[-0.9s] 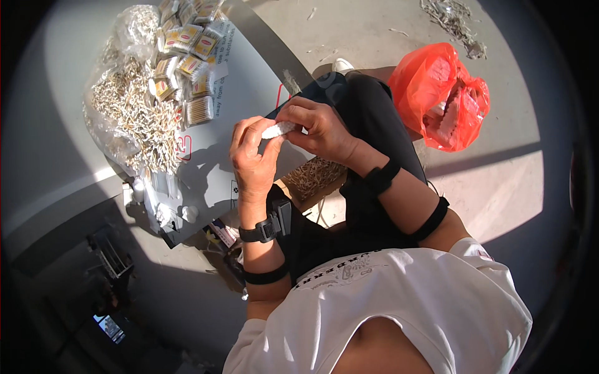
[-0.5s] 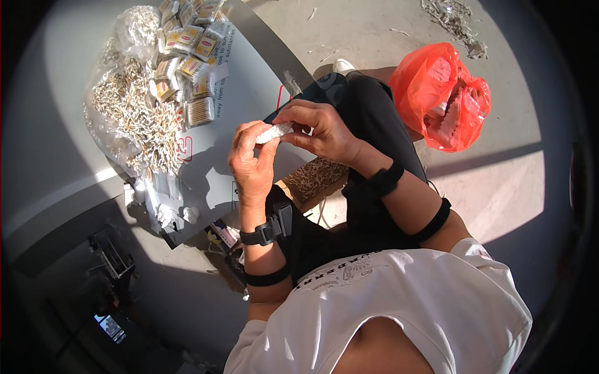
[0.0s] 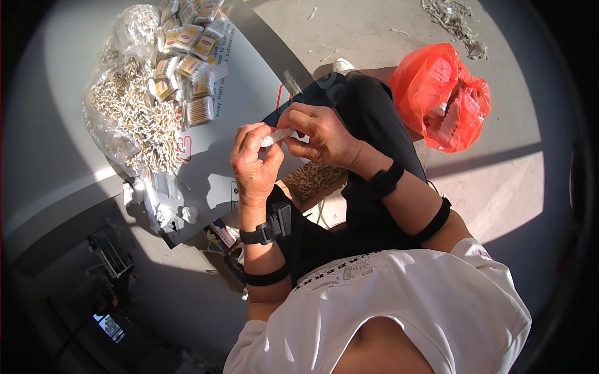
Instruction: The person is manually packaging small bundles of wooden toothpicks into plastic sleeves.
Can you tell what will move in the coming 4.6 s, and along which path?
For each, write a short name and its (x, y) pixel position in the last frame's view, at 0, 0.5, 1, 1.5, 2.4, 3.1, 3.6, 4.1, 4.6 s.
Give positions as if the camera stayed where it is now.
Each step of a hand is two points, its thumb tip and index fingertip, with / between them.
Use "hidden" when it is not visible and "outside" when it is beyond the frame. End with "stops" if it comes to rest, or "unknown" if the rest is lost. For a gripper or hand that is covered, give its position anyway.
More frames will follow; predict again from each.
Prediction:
clear packet of swab sticks with yellow label: (277, 137) (279, 137) (277, 135) (276, 125) (284, 126) (289, 132) (292, 131) (291, 128) (286, 126)
left hand: (272, 140)/(269, 127) (276, 142)/(270, 130) (279, 141)/(270, 126) (278, 134)/(271, 123) (286, 136)/(280, 113) (299, 141)/(277, 125) (296, 130)/(287, 124) (299, 128)/(286, 123) (293, 130)/(275, 123)
right hand: (289, 140)/(286, 129) (289, 142)/(285, 131) (287, 140)/(283, 128) (288, 134)/(285, 130) (292, 131)/(288, 122) (302, 127)/(291, 122) (301, 128)/(290, 121) (295, 134)/(284, 124) (287, 131)/(278, 124)

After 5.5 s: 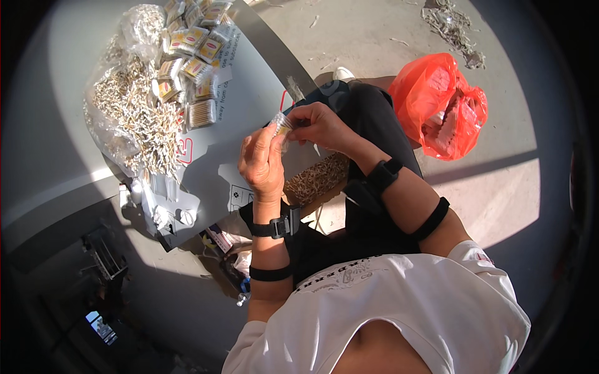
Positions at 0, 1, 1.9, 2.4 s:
clear packet of swab sticks with yellow label: (282, 129) (178, 67) stops
left hand: (280, 134)/(273, 125) (154, 88)/(172, 85) (179, 176)/(178, 176) (176, 179)/(178, 176)
right hand: (287, 138)/(284, 132) (300, 118)/(298, 115) (324, 99)/(320, 97) (323, 101)/(320, 98)

